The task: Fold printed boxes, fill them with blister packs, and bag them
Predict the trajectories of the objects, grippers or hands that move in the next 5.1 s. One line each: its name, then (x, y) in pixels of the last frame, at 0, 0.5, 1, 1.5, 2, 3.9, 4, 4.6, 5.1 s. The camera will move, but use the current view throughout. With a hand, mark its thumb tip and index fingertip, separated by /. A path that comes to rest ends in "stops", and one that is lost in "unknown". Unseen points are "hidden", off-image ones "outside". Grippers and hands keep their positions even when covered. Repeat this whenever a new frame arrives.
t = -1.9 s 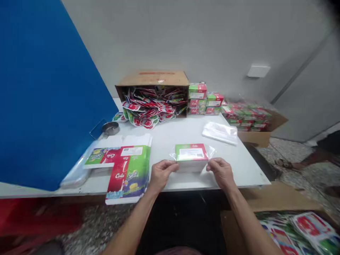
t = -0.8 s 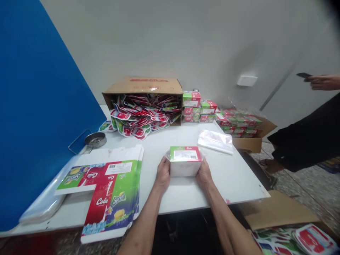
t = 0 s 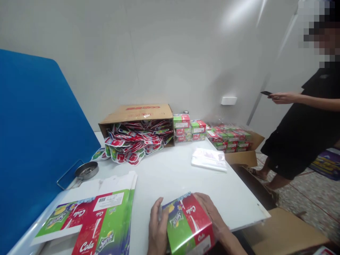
bagged red and green Cola/Sprite box: (189, 225) (193, 211) (193, 173) (202, 110) (182, 110) (182, 114) stops
printed Cola/Sprite folding carton: (96, 223) (96, 223) (96, 223) (96, 223) (96, 223) (88, 238) (87, 238) (77, 210) (81, 180)
left hand: (166, 206)/(161, 198) (177, 192)/(178, 194) (179, 160)/(177, 158) (176, 168)/(176, 169) (176, 166)/(177, 171) (85, 204)/(62, 204) (83, 204)/(60, 204) (56, 192)/(49, 194) (85, 174)/(79, 170)
right hand: (200, 204)/(193, 196) (200, 189)/(194, 196) (202, 172)/(194, 172) (212, 112)/(209, 115) (186, 105)/(186, 110) (117, 210)/(128, 195) (118, 209)/(131, 193) (128, 182)/(131, 184) (154, 156)/(156, 161)

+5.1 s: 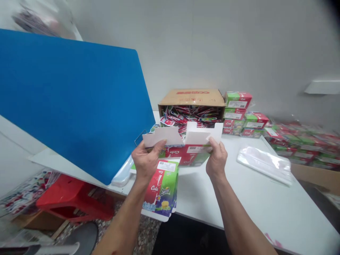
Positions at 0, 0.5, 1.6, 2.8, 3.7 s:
printed Cola/Sprite folding carton: (183, 145) (209, 157) (220, 169) (233, 171) (226, 186)
left hand: (163, 140)/(156, 136) (194, 168)/(189, 142) (200, 151)/(203, 155) (222, 188)/(198, 157) (215, 194)/(204, 171)
right hand: (211, 140)/(211, 145) (221, 147)/(215, 142) (262, 142)/(236, 142) (274, 180)/(264, 170) (235, 164)/(230, 163)

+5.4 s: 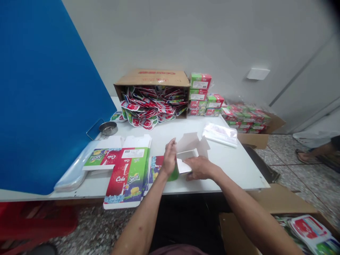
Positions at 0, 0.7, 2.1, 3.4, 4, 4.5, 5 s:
printed Cola/Sprite folding carton: (187, 157) (192, 161) (193, 166) (195, 157) (188, 157) (210, 146) (210, 146)
left hand: (177, 148)/(176, 140) (186, 157)/(178, 144) (184, 152)/(184, 151) (184, 168)/(184, 153) (180, 157)/(178, 151) (166, 135)/(162, 124) (166, 109)/(166, 106)
right hand: (189, 180)/(186, 169) (218, 150)/(217, 143) (194, 155)/(195, 148) (202, 172)/(207, 146) (191, 169)/(190, 162) (204, 145)/(211, 136) (215, 148)/(214, 145)

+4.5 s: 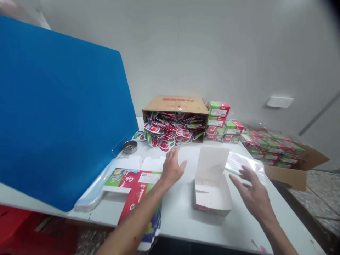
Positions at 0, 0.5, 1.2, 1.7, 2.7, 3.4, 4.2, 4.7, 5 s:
stack of red and green blister packs: hidden (180, 132) (189, 166) (191, 188) (190, 187) (190, 190) (189, 190) (190, 192) (186, 189)
left hand: (185, 161)/(182, 148) (184, 131)/(184, 129) (188, 171)/(192, 161) (187, 193)/(186, 187) (188, 195)/(180, 182) (188, 196)/(182, 183) (187, 196)/(182, 184) (187, 197)/(182, 184) (183, 195)/(179, 186)
right hand: (229, 178)/(236, 168) (241, 182)/(238, 177) (252, 180)/(256, 175) (196, 202)/(208, 166) (197, 191)/(205, 174) (203, 194)/(200, 193) (203, 195)/(200, 193) (197, 194)/(206, 176) (206, 176)/(197, 168)

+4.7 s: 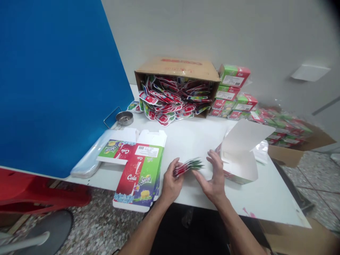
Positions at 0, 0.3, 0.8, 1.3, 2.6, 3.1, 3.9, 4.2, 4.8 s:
stack of red and green blister packs: (188, 167) (184, 164) (184, 166) hidden (189, 171) (188, 172) (188, 177) (185, 174) (185, 171)
loose handful of blister packs: hidden hidden (158, 96) (173, 100) (177, 143) stops
left hand: (184, 172)/(180, 160) (181, 170)/(177, 161) (183, 171)/(181, 170) unknown
right hand: (196, 171)/(208, 155) (208, 154)/(198, 145) (175, 97)/(169, 105) (181, 106)/(180, 107) (187, 139)/(190, 128) (189, 157)/(191, 153) (190, 164)/(186, 165) (185, 160)/(181, 157) (188, 134)/(192, 122)

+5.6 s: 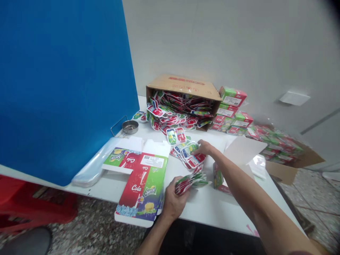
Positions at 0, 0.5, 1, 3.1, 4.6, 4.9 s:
Cola/Sprite twin blister pack: (176, 136) (176, 136) (176, 136) (176, 136) (175, 136) (183, 136)
left hand: (190, 188)/(188, 182) (190, 189)/(188, 182) (191, 188)/(188, 182) (194, 191)/(183, 176) (193, 193)/(186, 179) (194, 191)/(186, 177)
right hand: (192, 154)/(197, 144) (191, 156)/(194, 141) (190, 157)/(194, 146) (185, 158)/(191, 155) (174, 136)/(179, 137) (182, 133)/(183, 132)

